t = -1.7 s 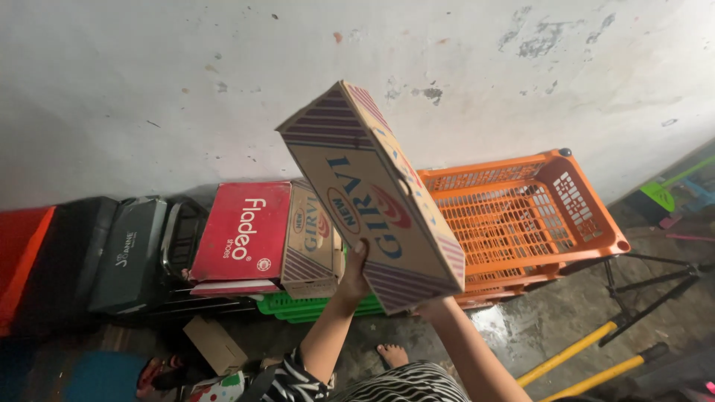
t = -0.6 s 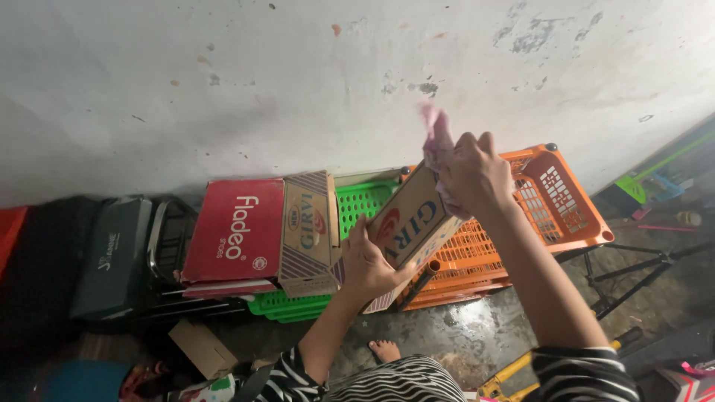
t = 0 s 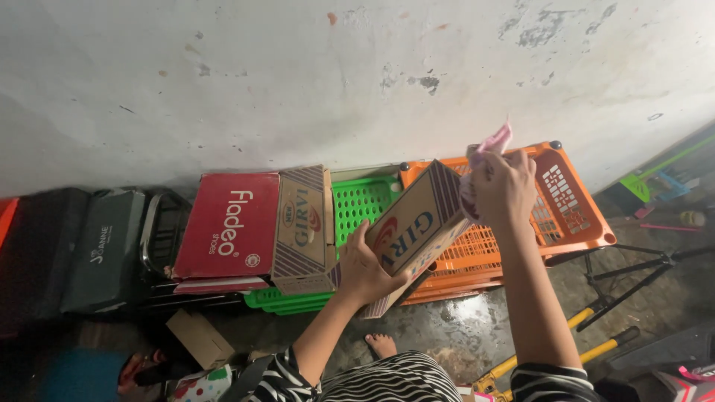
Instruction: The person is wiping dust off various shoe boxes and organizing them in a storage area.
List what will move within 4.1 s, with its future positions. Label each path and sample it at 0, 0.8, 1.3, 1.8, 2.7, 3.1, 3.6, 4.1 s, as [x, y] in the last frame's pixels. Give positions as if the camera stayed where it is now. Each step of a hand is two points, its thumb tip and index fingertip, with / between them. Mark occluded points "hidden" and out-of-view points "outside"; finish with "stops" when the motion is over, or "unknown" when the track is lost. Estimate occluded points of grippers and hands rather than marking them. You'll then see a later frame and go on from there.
brown GIRVI shoe box: [411, 232] [382, 231] [381, 234] [386, 235] [389, 233] [386, 238] [393, 240] [378, 250]
pink cloth: [483, 165] [485, 262] [497, 289] stops
left hand: [404, 274]/[363, 221] [360, 245]/[347, 227] [394, 245]/[354, 223] [411, 237]/[371, 207] [360, 223]/[358, 215] [332, 231]/[331, 226] [412, 234]/[408, 204] [409, 254]/[397, 230]
right hand: [475, 171]/[481, 163] [450, 253]/[449, 246] [412, 266]/[410, 255] [417, 264]/[415, 254] [402, 271]/[400, 256] [408, 272]/[416, 248] [413, 274]/[420, 253] [420, 275]/[415, 260]

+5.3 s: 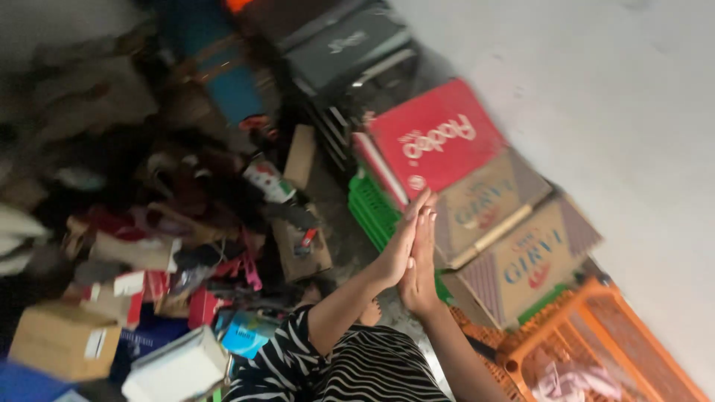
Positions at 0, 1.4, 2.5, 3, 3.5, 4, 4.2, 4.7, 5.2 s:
black sandal with silver straps: [290, 214] [290, 214] [287, 287] stops
red tube with white cap: [307, 238] [307, 238] [307, 238] [330, 299] [310, 316] [306, 319] [307, 315] [307, 315] hidden
metal keychain: hidden hidden [336, 279] [336, 279] [336, 279] [320, 314] stops
brown cardboard box with EGO label: [302, 246] [302, 246] [302, 246] [302, 246] [302, 246] [302, 246] [302, 246] [335, 277] [328, 272]
left hand: [411, 214]/[433, 199] [316, 356]/[321, 354] [356, 336]/[355, 339] [355, 326]/[350, 323] [359, 330]/[355, 328] [359, 325]/[354, 322] [348, 322]/[335, 315] [332, 305]/[332, 313] [329, 307]/[334, 310]
right hand: [409, 258]/[420, 216] [371, 332]/[374, 317] [328, 323]/[330, 308] [361, 297]/[367, 288] [347, 312]/[339, 301] [335, 313]/[332, 301] [354, 292]/[363, 277] [377, 278]/[375, 282] [372, 274]/[374, 277]

